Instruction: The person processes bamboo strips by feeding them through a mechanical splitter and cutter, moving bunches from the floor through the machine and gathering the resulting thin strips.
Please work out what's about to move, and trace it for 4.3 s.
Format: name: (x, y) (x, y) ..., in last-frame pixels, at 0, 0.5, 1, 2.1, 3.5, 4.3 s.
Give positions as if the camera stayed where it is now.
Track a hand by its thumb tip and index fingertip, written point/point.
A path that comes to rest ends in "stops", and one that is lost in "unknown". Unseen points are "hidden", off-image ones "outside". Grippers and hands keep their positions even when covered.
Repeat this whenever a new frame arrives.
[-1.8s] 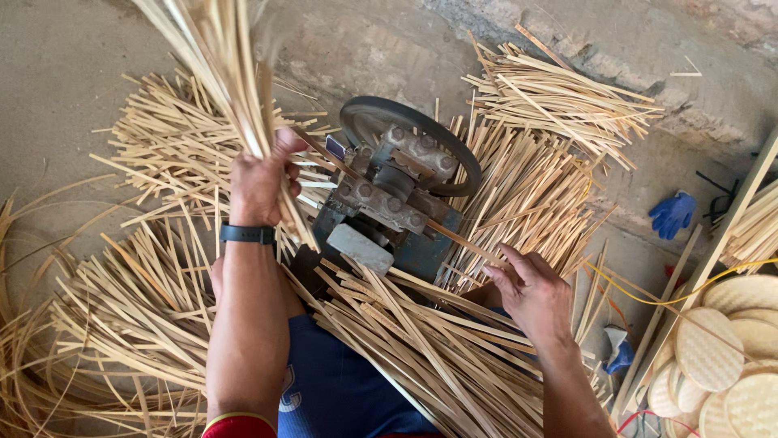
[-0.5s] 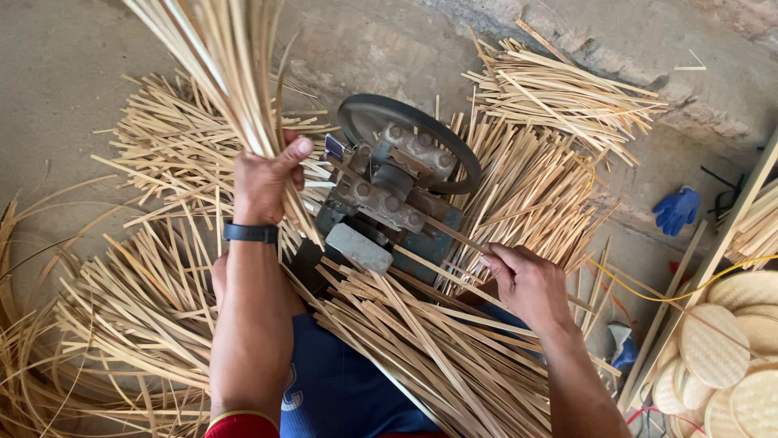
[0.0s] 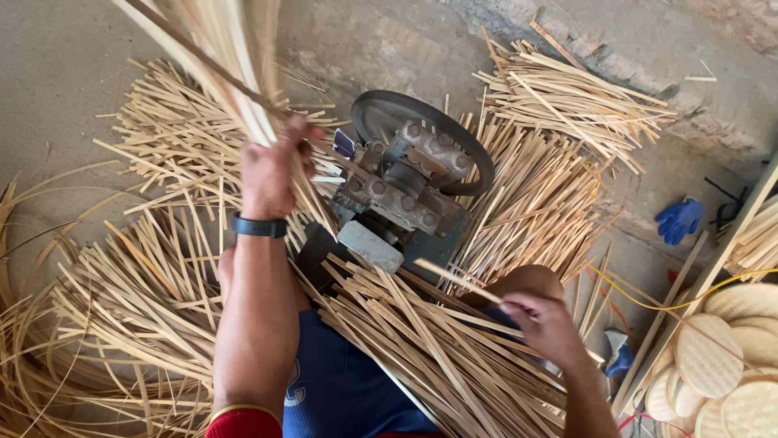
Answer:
thick bundle of split bamboo strips: (246, 91) (247, 90) (260, 95) (248, 89) (261, 90) (186, 95)
single bamboo strip: (498, 301) (472, 243) (260, 104) hidden hidden hidden
left hand: (299, 119)/(302, 123) (305, 127)/(295, 128) (312, 124)/(312, 126) (311, 137)/(296, 144) (319, 135)/(304, 135) (248, 110)/(249, 105)
right hand: (506, 309)/(502, 302) (488, 254)/(488, 248) (480, 327)/(480, 321) (517, 272)/(518, 268) (505, 269)/(506, 263) (538, 314)/(533, 309)

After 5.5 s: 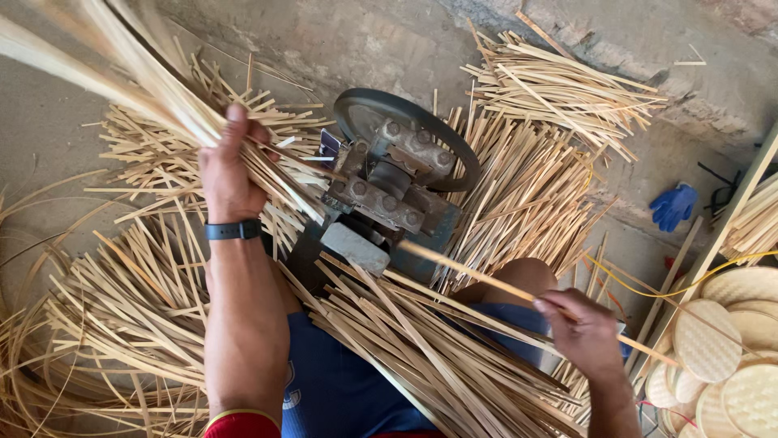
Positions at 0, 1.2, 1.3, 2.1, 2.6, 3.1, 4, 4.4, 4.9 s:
thick bundle of split bamboo strips: (170, 97) (161, 90) (160, 89) (240, 93) (172, 95) (223, 93) (202, 97) (240, 90) (183, 96)
single bamboo strip: hidden (512, 297) (524, 293) (249, 102) hidden hidden hidden hidden hidden
single bamboo strip: hidden hidden hidden hidden (500, 266) (299, 138) hidden hidden hidden
single bamboo strip: hidden hidden hidden hidden hidden hidden (556, 286) (356, 174) (226, 105)
left hand: (236, 107)/(245, 116) (242, 129)/(216, 112) (240, 124)/(211, 109) (297, 124)/(289, 111) (239, 115)/(240, 107) (288, 122)/(283, 124) (269, 116)/(260, 103) (304, 129)/(295, 114) (240, 110)/(249, 111)
right hand: (539, 302)/(538, 299) (519, 311)/(518, 301) (528, 297)/(520, 291) (470, 314)/(471, 307) (508, 271)/(502, 264) (472, 297)/(475, 273) (550, 291)/(553, 283) (498, 292)/(503, 271) (468, 334)/(465, 325)

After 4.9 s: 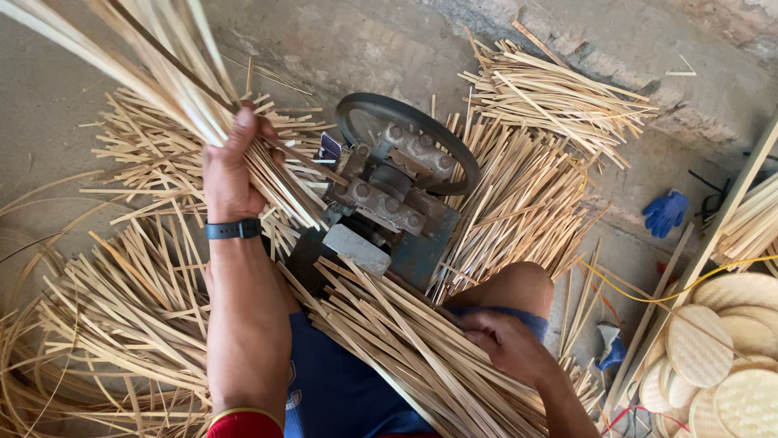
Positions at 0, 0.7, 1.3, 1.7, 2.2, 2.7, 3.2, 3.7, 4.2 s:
thick bundle of split bamboo strips: (188, 97) (217, 101) (253, 99) (183, 102) (214, 101) (244, 98) (182, 98) (237, 98) (235, 99)
single bamboo strip: hidden (547, 291) (261, 107) hidden hidden hidden hidden hidden hidden
single bamboo strip: hidden hidden hidden (510, 313) (549, 298) (389, 201) (206, 95) hidden hidden
single bamboo strip: hidden hidden hidden hidden hidden hidden (541, 293) (449, 234) (242, 98)
left hand: (245, 112)/(253, 113) (276, 128)/(268, 119) (307, 130)/(303, 119) (241, 113)/(251, 126) (274, 121)/(269, 111) (300, 134)/(291, 124) (241, 108)/(249, 113) (290, 128)/(277, 118) (286, 122)/(283, 115)
right hand: (468, 336)/(465, 327) (547, 291)/(548, 284) (466, 335)/(464, 333) (517, 314)/(514, 306) (562, 306)/(561, 293) (500, 293)/(506, 276) (560, 310)/(561, 297) (521, 285)/(533, 267) (492, 324)/(489, 324)

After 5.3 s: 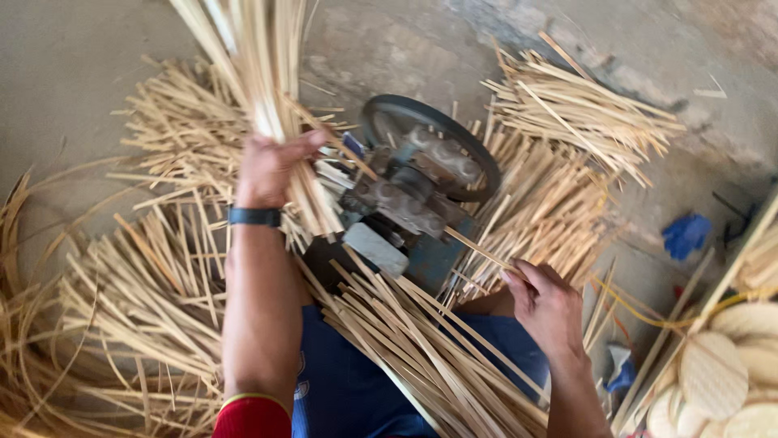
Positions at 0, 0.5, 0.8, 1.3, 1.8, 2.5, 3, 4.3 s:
thick bundle of split bamboo strips: (265, 95) (212, 120) outside (76, 349) (124, 341) (114, 327) stops
single bamboo strip: hidden hidden hidden hidden hidden (537, 307) (439, 242) hidden
left hand: (317, 137)/(309, 122) (258, 133)/(257, 122) (37, 288)/(6, 292) (180, 359)/(155, 369) (204, 353)/(147, 372) (176, 273)/(109, 284) (303, 160)/(296, 145) (319, 143)/(321, 136)
right hand: (506, 273)/(514, 262) (469, 344)/(469, 326) (460, 342)/(462, 327) (438, 339)/(440, 323) (448, 336)/(449, 323) (552, 320)/(552, 307) (496, 286)/(507, 270) (509, 295)/(518, 277)

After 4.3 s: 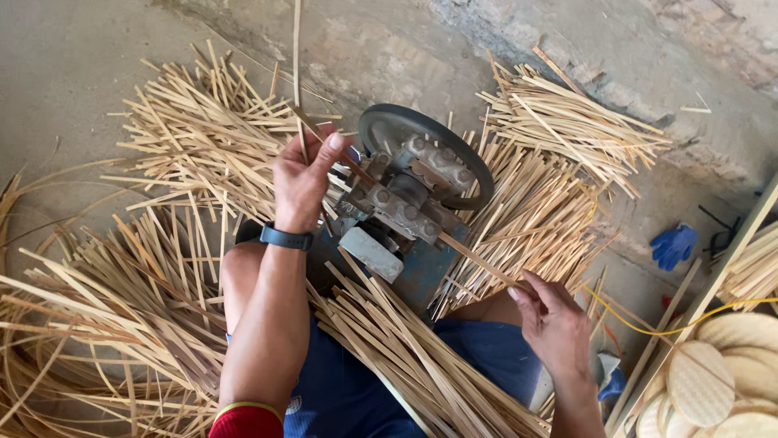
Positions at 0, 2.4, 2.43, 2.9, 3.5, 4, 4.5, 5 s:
bundle of unsplit bamboo strips: (419, 371) (419, 371) (419, 371) (425, 340) (454, 363) (452, 369) (459, 355) (468, 355)
small bunch of split bamboo strips: (298, 91) (165, 173) (163, 173) (148, 191) (303, 327) (339, 337) (317, 321) (136, 215)
left hand: (335, 137)/(336, 131) (206, 182)/(216, 191) (201, 184)/(211, 193) (164, 189)/(182, 186) (345, 378)/(354, 396) (353, 354)/(380, 364) (351, 348)/(371, 355) (265, 249)/(268, 245)
right hand: (513, 293)/(522, 275) (455, 367)/(466, 325) (455, 367)/(466, 325) (452, 377)/(464, 326) (457, 372)/(469, 349) (456, 384)/(462, 364) (496, 369)/(495, 361) (510, 289)/(510, 285)

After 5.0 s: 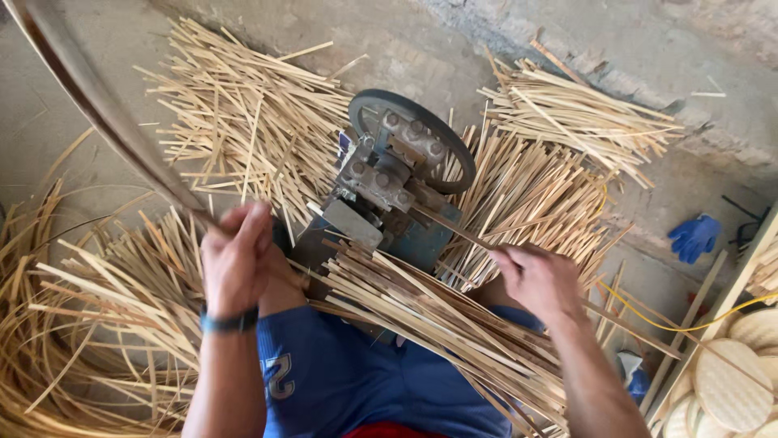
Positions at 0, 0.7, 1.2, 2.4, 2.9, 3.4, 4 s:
small bunch of split bamboo strips: (152, 170) (260, 84) (218, 92) (205, 98) (245, 93) (285, 99) (253, 101)
single bamboo strip: (535, 270) (321, 126) hidden hidden hidden hidden hidden
single bamboo strip: hidden hidden hidden (514, 297) (541, 281) (299, 102) hidden
left hand: (261, 208)/(265, 207) (293, 106)/(304, 103) (253, 101)/(281, 117) (244, 98)/(273, 103) (287, 103)/(288, 135) (318, 107)/(336, 115) (286, 102)/(296, 120)
right hand: (494, 256)/(497, 254) (470, 303)/(472, 296) (555, 311)/(554, 305) (520, 303)/(521, 296) (543, 280)/(551, 284) (478, 294)/(478, 288) (518, 260)/(521, 261)

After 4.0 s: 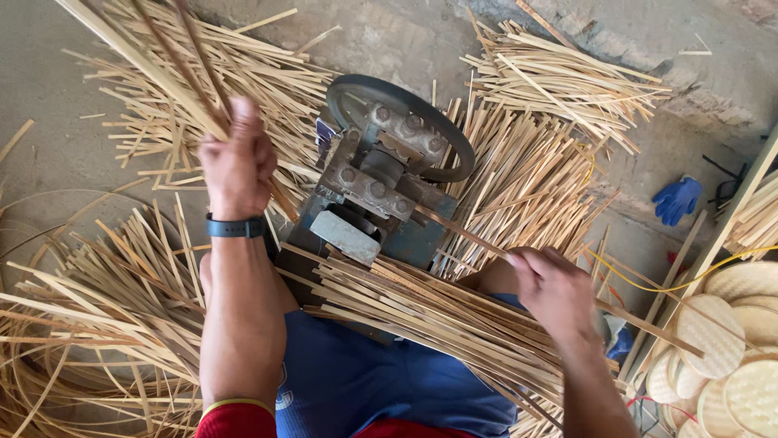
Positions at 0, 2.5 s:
small bunch of split bamboo strips: (194, 103) (176, 90)
left hand: (236, 101)/(252, 121) (225, 98)/(269, 105)

